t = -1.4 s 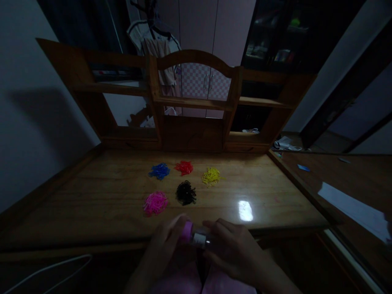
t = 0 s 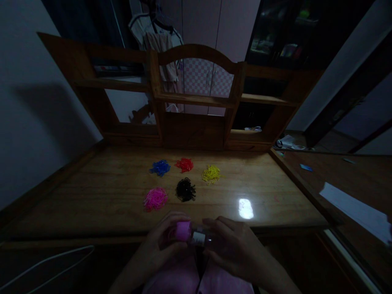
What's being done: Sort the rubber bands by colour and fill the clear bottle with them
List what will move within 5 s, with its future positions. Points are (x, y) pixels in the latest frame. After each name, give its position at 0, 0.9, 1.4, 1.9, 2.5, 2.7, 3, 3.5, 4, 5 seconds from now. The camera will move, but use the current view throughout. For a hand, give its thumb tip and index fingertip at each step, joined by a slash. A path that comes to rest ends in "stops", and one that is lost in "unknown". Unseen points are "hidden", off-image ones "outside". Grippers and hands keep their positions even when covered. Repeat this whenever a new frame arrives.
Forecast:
clear bottle with white label: (203, 238) (243, 218) (265, 217) (267, 216) (291, 212) (289, 201) (266, 154) (236, 164) (232, 172) (225, 167)
purple bottle cap with loop: (183, 231) (226, 212) (246, 207) (230, 196) (255, 191) (251, 192) stops
left hand: (188, 243)/(189, 222) (229, 197)/(226, 206) (261, 217)/(257, 203) (243, 194)/(236, 202) (263, 201)/(255, 188) (251, 197)/(242, 181) (201, 177)/(201, 164) (210, 188)/(210, 163) (213, 182)/(213, 164) (211, 171)/(213, 168)
right hand: (212, 252)/(203, 224) (253, 224)/(246, 209) (268, 229)/(266, 211) (275, 227)/(273, 211) (294, 230)/(300, 212) (293, 217)/(299, 201) (267, 166)/(270, 158) (242, 167)/(237, 161) (240, 175)/(235, 169) (229, 172)/(226, 166)

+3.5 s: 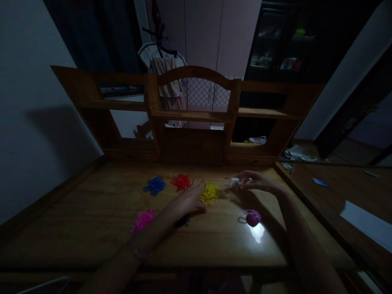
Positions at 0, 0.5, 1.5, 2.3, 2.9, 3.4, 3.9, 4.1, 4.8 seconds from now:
clear bottle with white label: (235, 183) (232, 191) (223, 186) (224, 185) (226, 183) stops
left hand: (206, 210)/(208, 181) (210, 202)/(211, 182) (208, 190)/(211, 186) (208, 186)/(208, 184) (207, 184)/(214, 184) (208, 184)/(210, 183) stops
right hand: (242, 187)/(237, 178) (240, 195)/(235, 187) (228, 191)/(225, 183) (226, 192)/(223, 183) (229, 189)/(225, 181) stops

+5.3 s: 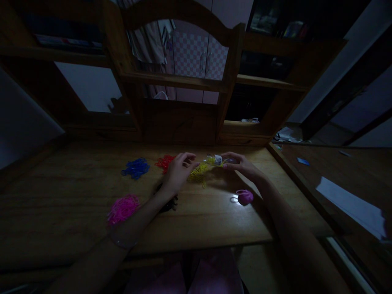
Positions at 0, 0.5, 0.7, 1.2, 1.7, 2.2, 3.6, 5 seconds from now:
clear bottle with white label: (219, 161) (225, 163) (225, 164) (223, 169) (217, 171) (215, 165) (217, 161) (219, 162)
bunch of yellow rubber bands: (200, 171) (202, 174) (201, 173) (202, 174) (204, 174) (203, 166) (208, 166) (214, 164)
left hand: (200, 164)/(196, 158) (209, 193)/(204, 162) (204, 185)/(208, 165) (198, 176)/(203, 173) (201, 173)/(201, 172) (201, 163)/(201, 160) (197, 155)/(201, 148) (192, 157)/(193, 158)
right hand: (225, 166)/(221, 158) (230, 168)/(226, 161) (230, 168)/(227, 161) (230, 174)/(225, 166) (221, 177)/(218, 168) (218, 170)/(216, 162) (220, 165)/(215, 159) (225, 165)/(221, 159)

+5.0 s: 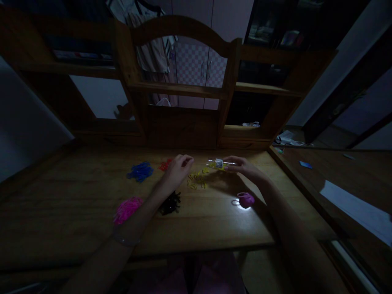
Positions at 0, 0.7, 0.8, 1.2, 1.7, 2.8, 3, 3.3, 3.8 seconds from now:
clear bottle with white label: (220, 165) (218, 168) (218, 169) (215, 173) (214, 169) (221, 160) (220, 160) (220, 160) (216, 169)
bunch of yellow rubber bands: (216, 167) (209, 171) (208, 172) (207, 175) (211, 171) (220, 164) (220, 164) (220, 165) (210, 170)
left hand: (195, 161)/(195, 161) (196, 183)/(197, 174) (197, 181)/(198, 175) (198, 180)/(200, 180) (201, 169)/(201, 168) (202, 189)/(212, 188) (202, 187)/(208, 190) (202, 182)/(205, 185) (200, 168)/(199, 165)
right hand: (226, 168)/(223, 162) (224, 172)/(221, 162) (223, 174)/(220, 164) (219, 179)/(215, 169) (217, 174)/(214, 165) (225, 164)/(221, 158) (225, 165)/(221, 158) (225, 165)/(221, 159) (220, 172)/(217, 165)

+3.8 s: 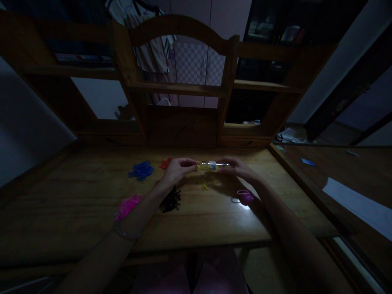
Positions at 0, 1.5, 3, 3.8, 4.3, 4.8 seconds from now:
left hand: (199, 167)/(199, 163) (203, 165)/(200, 161) (188, 157)/(195, 155) (193, 174)/(200, 175) (208, 188)/(210, 182) (203, 190)/(206, 189)

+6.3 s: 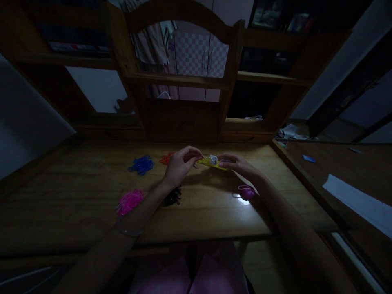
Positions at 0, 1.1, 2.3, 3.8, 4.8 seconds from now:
clear bottle with white label: (216, 161) (225, 150) (238, 145) (144, 222) (137, 219)
bunch of yellow rubber bands: (212, 164) (221, 158) (233, 154) (152, 227) (142, 225)
left hand: (203, 157)/(201, 156) (192, 150)/(195, 149) (170, 155)/(176, 149) (129, 215)/(134, 192) (116, 201)/(119, 184)
right hand: (220, 165)/(215, 159) (223, 160)/(223, 146) (235, 148)/(236, 142) (147, 229)/(146, 210) (137, 225)/(140, 207)

